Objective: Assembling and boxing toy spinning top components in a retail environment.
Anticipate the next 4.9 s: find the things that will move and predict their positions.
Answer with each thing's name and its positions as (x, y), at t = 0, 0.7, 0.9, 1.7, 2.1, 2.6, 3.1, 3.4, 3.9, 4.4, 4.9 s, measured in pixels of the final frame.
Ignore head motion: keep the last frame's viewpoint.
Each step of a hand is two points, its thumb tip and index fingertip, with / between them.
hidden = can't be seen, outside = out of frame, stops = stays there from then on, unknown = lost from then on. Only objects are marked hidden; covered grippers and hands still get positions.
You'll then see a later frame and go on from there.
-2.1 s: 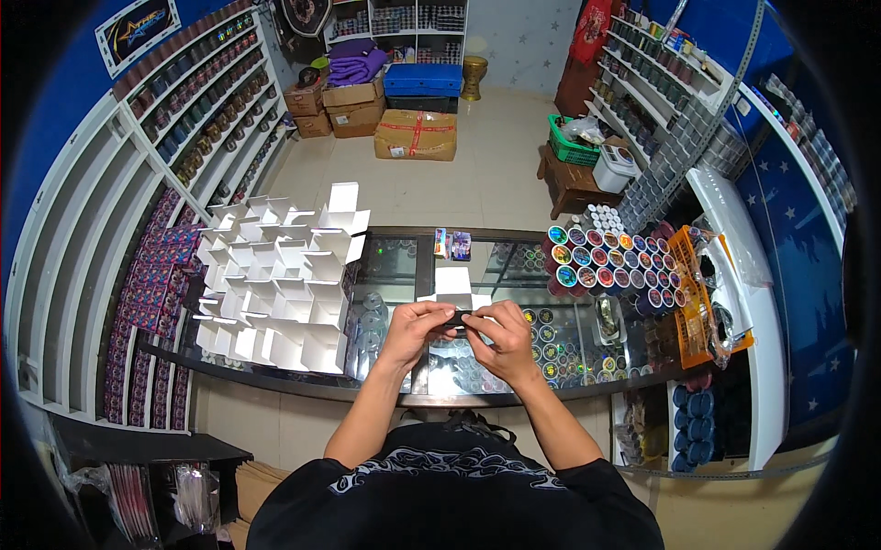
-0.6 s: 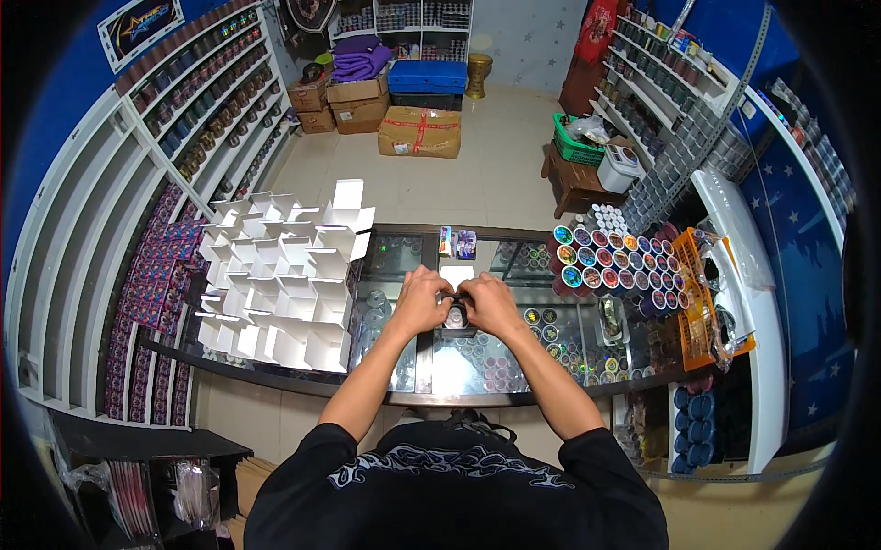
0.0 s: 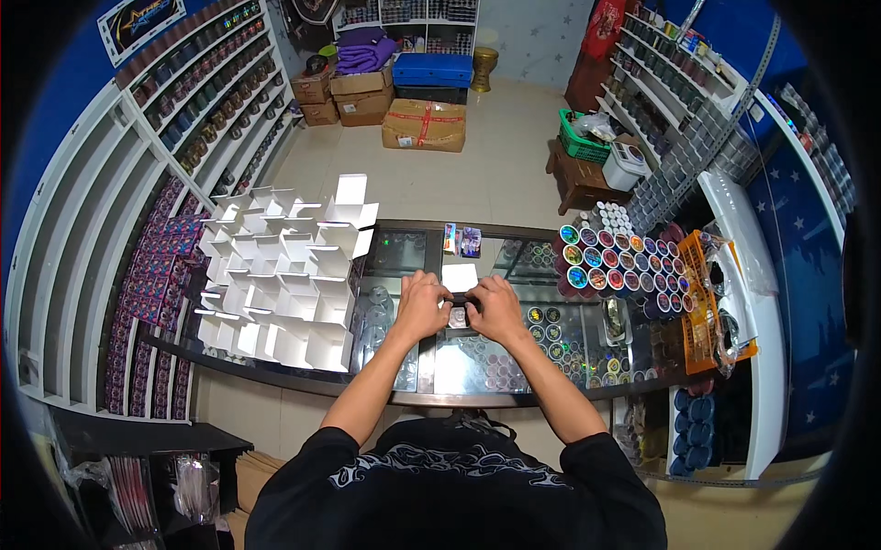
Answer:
left hand: (445, 306)/(448, 300) (447, 302)/(449, 297) (449, 300)/(449, 295) (447, 301)/(446, 297) (450, 303)/(448, 296) (442, 324)/(440, 298) stops
right hand: (471, 307)/(472, 298) (471, 299)/(470, 292) (471, 302)/(472, 297) (470, 303)/(471, 298) (470, 302)/(472, 297) (467, 305)/(466, 299) (467, 304)/(465, 300) (463, 308)/(460, 303) (464, 310)/(461, 305) (491, 299)/(487, 292) (487, 310)/(480, 301)

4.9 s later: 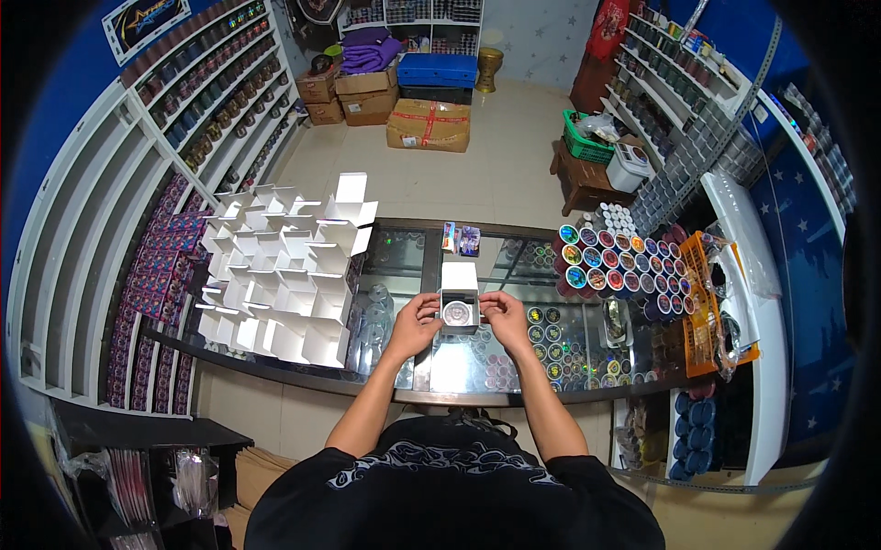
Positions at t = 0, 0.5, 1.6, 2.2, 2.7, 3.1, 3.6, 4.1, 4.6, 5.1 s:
narrow holographic sticker strip: (449, 236) (449, 236) (449, 236) (449, 236) (449, 236) (449, 236) (451, 236) (449, 235) (456, 262) (469, 310)
left hand: (443, 322)/(439, 297) (438, 320)/(435, 297) (437, 337)/(438, 315) (445, 340)/(441, 309) (411, 339)/(408, 320) (413, 339)/(415, 324) (415, 340)/(417, 325) (414, 341)/(417, 325) (409, 306)/(405, 292) (448, 321)/(451, 293)
right hand: (485, 308)/(478, 299) (488, 309)/(483, 297) (479, 343)/(482, 322) (472, 342)/(480, 320) (496, 261)/(492, 256) (461, 248)/(457, 241) (455, 256)/(455, 252) (457, 247)/(455, 243) (481, 271)/(476, 262) (501, 314)/(491, 304)

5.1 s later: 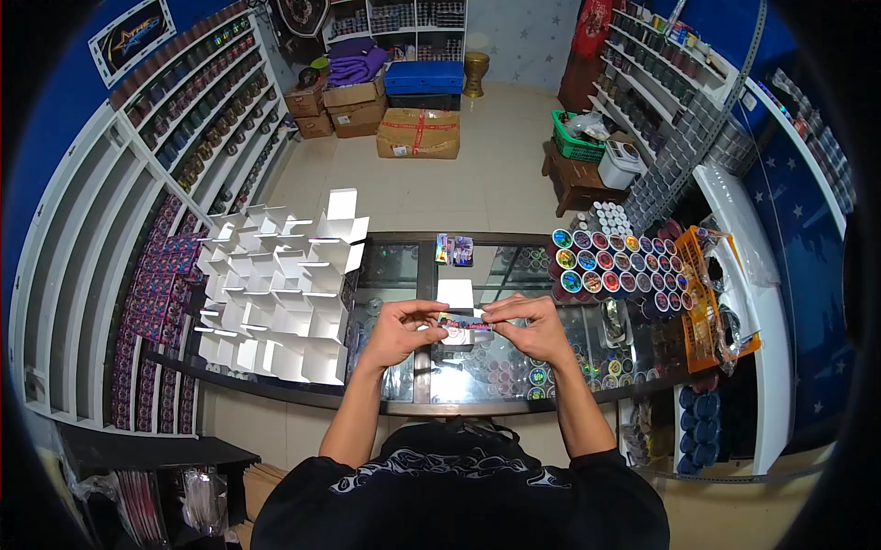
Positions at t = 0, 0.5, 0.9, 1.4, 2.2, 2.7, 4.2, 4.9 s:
narrow holographic sticker strip: (464, 324) (460, 330) (460, 327) (462, 327) (472, 302) (467, 312) (461, 312) hidden
left hand: (444, 335)/(446, 307) (438, 338)/(440, 315) (441, 336)/(441, 313) (442, 339)/(440, 315) (437, 332)/(436, 317) (428, 342)/(427, 332) (430, 343)/(429, 332) (432, 325)/(439, 304)
right hand: (496, 326)/(486, 316) (485, 344)/(478, 320) (483, 337)/(484, 315) (484, 341)/(486, 316) (496, 304)/(495, 301) (487, 311)/(485, 304) (477, 315)/(475, 310) (479, 324)/(470, 302)

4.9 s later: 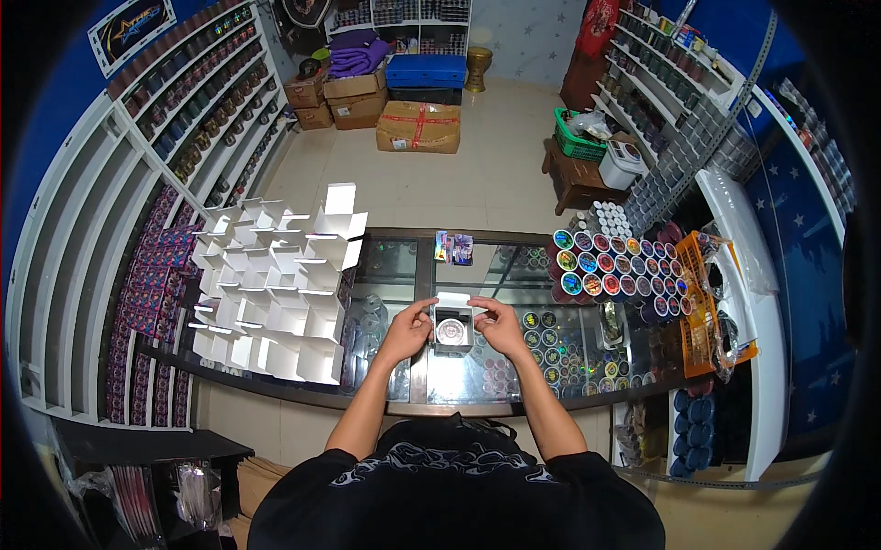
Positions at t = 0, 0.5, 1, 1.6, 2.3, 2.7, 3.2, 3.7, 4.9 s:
purple holographic character card: (463, 249) (463, 249) (463, 249) (463, 249) (462, 252) (462, 252) (460, 282) (460, 319) (463, 311)
left hand: (429, 324)/(437, 303) (429, 324)/(432, 311) (437, 358)/(431, 330) (433, 354)/(429, 330) (412, 338)/(416, 324) (407, 338)/(411, 325) (428, 318)/(425, 288) (444, 338)/(445, 296) (442, 334)/(439, 281)
right hand: (477, 323)/(469, 301) (476, 324)/(471, 312) (474, 324)/(474, 322) (466, 270)/(463, 259) (467, 272)/(466, 266) (473, 257)/(472, 251) (481, 301)/(480, 283) (479, 341)/(480, 301) (488, 334)/(493, 287)

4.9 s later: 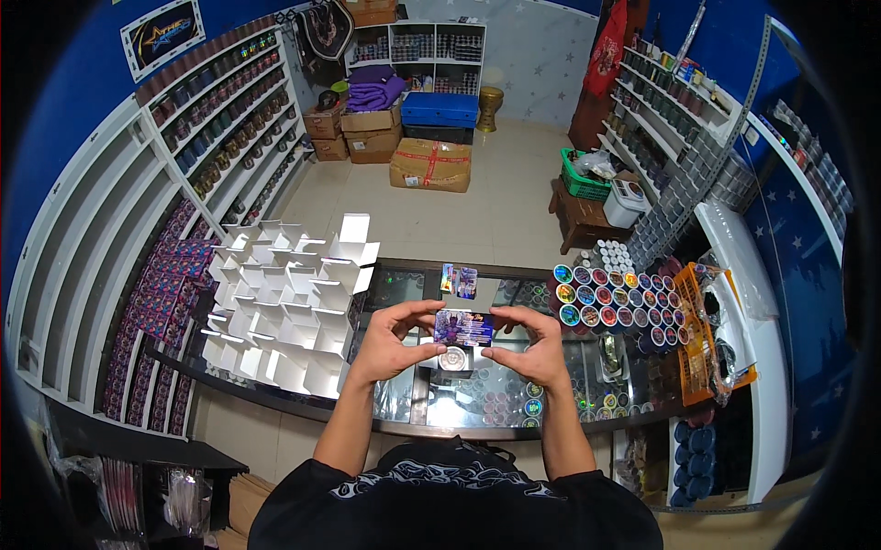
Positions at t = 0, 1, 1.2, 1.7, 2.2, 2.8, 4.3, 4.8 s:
purple holographic character card: (463, 327) (467, 329) (466, 330) (463, 331) (463, 332) (455, 351) (456, 355) (454, 358)
left hand: (444, 352)/(443, 304) (441, 354)/(442, 305) (439, 356)/(440, 308) (438, 355)/(438, 308) (441, 356)/(442, 314) (448, 368)/(452, 339) (448, 351)/(451, 343) (448, 355)/(449, 349)
right hand: (487, 355)/(492, 311) (491, 356)/(495, 311) (490, 358)/(495, 313) (486, 358)/(491, 313) (476, 350)/(479, 315) (467, 366)/(466, 339) (465, 347)/(462, 345) (468, 353)/(461, 350)

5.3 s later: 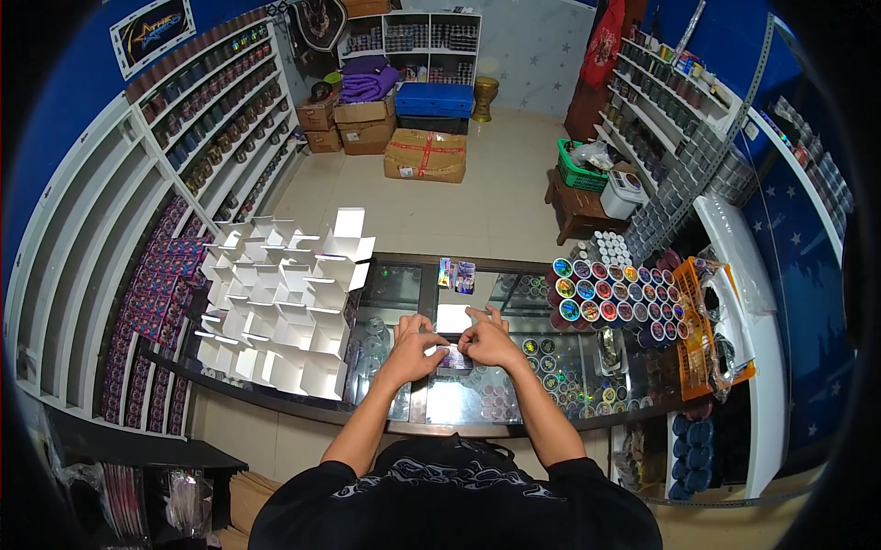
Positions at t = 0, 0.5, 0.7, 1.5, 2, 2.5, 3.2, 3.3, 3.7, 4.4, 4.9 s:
left hand: (445, 353)/(445, 345) (447, 355)/(445, 347) (443, 353)/(444, 345) (437, 374)/(437, 363) (440, 373)/(440, 362) stops
right hand: (464, 350)/(461, 348) (465, 352)/(462, 350) (468, 349)/(464, 343) (478, 374)/(473, 366) (474, 377)/(469, 365) stops

